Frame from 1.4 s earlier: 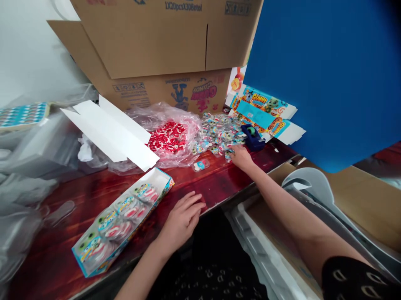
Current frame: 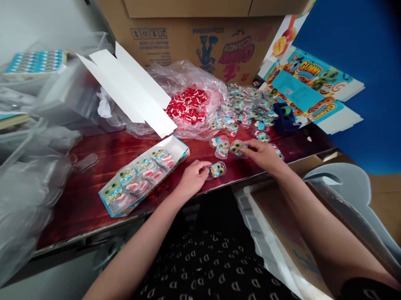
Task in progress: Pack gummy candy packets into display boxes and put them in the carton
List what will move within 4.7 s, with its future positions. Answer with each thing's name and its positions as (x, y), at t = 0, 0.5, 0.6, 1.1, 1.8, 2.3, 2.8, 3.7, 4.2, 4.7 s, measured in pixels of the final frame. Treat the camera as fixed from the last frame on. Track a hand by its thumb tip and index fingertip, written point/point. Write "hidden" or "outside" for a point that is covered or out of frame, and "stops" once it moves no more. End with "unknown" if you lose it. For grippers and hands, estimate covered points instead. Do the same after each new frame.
clear gummy candy packet: (217, 170) (211, 161) (211, 160) (214, 172) (215, 176) (217, 180) stops
clear gummy candy packet: (239, 148) (221, 160) (219, 160) (214, 169) (215, 173) (217, 176) stops
clear gummy candy packet: (222, 151) (222, 151) (222, 151) (222, 151) (221, 148) (218, 171) (214, 173) stops
clear gummy candy packet: (218, 141) (218, 141) (218, 141) (218, 141) (218, 141) (218, 141) (220, 141) (217, 170) stops
clear gummy candy packet: hidden (242, 149) (242, 149) (242, 149) (242, 149) (242, 149) (242, 147) (242, 145) (230, 151) (214, 159)
left hand: (208, 170)/(213, 165) (210, 168)/(207, 165) (215, 169)/(209, 166) (210, 175)/(214, 163) (207, 177)/(212, 172) (210, 180)/(213, 178) (209, 179)/(213, 170) (210, 180)/(216, 169) stops
right hand: (238, 151)/(234, 148) (222, 160)/(219, 159) (221, 160)/(216, 160) (214, 176)/(209, 167) (221, 152)/(221, 142) (213, 158)/(216, 166) (222, 143)/(219, 141) (236, 149)/(233, 150) (230, 150)/(229, 148) (219, 158)/(219, 152)

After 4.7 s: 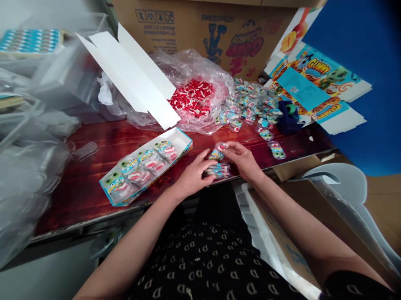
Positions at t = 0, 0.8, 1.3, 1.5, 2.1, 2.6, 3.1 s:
clear gummy candy packet: (219, 152) (219, 164) (223, 162) (223, 163) (217, 166) (216, 164) hidden
clear gummy candy packet: (277, 150) (277, 150) (277, 150) (275, 150) (215, 157) (216, 161) (212, 167)
left hand: (212, 177)/(218, 164) (213, 177)/(216, 155) (213, 176)/(218, 163) (213, 175)/(218, 163) (213, 179)/(219, 165) (212, 179)/(217, 159) (215, 178)/(215, 157)
right hand: (224, 152)/(223, 146) (228, 164)/(220, 163) (280, 143)/(279, 141) (271, 149)/(274, 146) (224, 153)/(225, 148) (230, 166)/(220, 162) (218, 177)/(211, 163)

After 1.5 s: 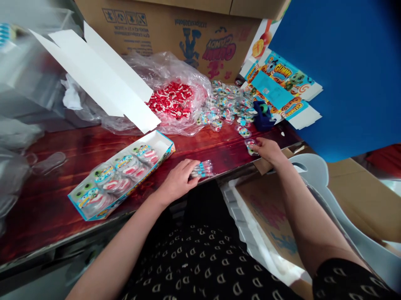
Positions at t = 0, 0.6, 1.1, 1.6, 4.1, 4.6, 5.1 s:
clear gummy candy packet: (252, 148) (194, 158) (196, 163) (193, 168) (136, 145) (139, 141) (136, 143)
left hand: (197, 177)/(201, 164) (196, 180)/(201, 166) (195, 180)/(199, 160) (199, 180)/(197, 159) (151, 157)/(158, 157) (150, 157)/(154, 156) (144, 161)/(151, 159)
right hand: (250, 146)/(252, 144) (205, 154)/(206, 149) (212, 166)/(202, 163) (201, 178)/(194, 165) (146, 145)/(148, 151) (146, 138)/(148, 141) (146, 141)/(153, 140)

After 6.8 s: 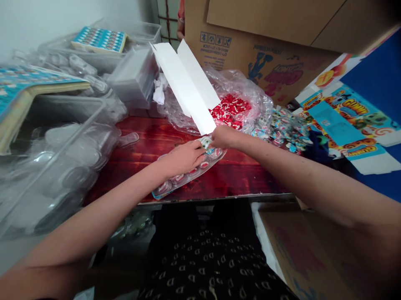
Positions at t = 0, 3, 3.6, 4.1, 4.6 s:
right hand: (210, 147)/(214, 146) (209, 145)/(213, 142) (215, 151)/(213, 152) (208, 162)/(210, 153) (208, 159)/(206, 152)

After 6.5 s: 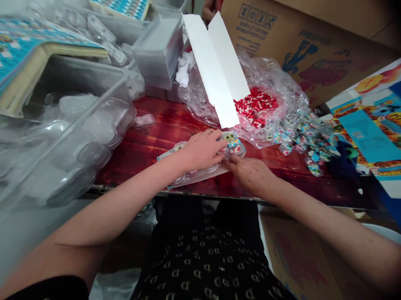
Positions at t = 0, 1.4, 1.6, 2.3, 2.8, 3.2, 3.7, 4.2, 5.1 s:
blue gummy candy display box: (200, 161) (197, 161) (197, 161) (197, 161) (201, 160) (199, 158) (207, 158) (230, 156) (251, 160)
clear gummy candy packet: (234, 144) hidden hidden (231, 142) (235, 141) (235, 144) (236, 140) (239, 128) (245, 126)
left hand: (224, 155)/(221, 151) (222, 156)/(220, 152) (225, 156)/(219, 154) (225, 152)/(221, 151) (229, 151)/(226, 149) (189, 131)/(188, 135) (199, 144)/(192, 154) (226, 149)/(226, 147) (247, 143)/(245, 133)
right hand: (236, 168)/(223, 164) (230, 146)/(228, 142) (230, 146)/(230, 142) (232, 150)/(230, 144) (235, 146)/(234, 139) (247, 150)/(243, 145) (245, 139)/(240, 147) (250, 123)/(243, 128) (251, 152)/(252, 134)

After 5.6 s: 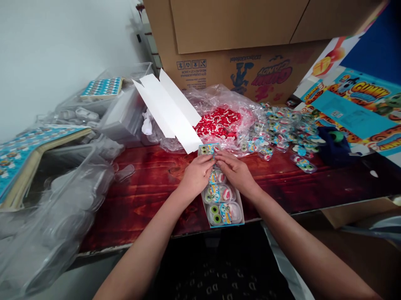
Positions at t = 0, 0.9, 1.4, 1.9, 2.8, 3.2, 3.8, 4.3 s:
left hand: (211, 166)/(219, 162) (226, 194)/(219, 176) (229, 197)/(221, 179) (229, 198)/(222, 182) (218, 174)/(216, 164) (210, 161)/(208, 150) stops
right hand: (219, 163)/(213, 157) (212, 162)/(205, 156) (215, 165)/(207, 165) (213, 165)/(209, 170) (222, 150)/(212, 149) (220, 147)/(211, 142) (215, 158)/(208, 150) (215, 156)/(210, 148)

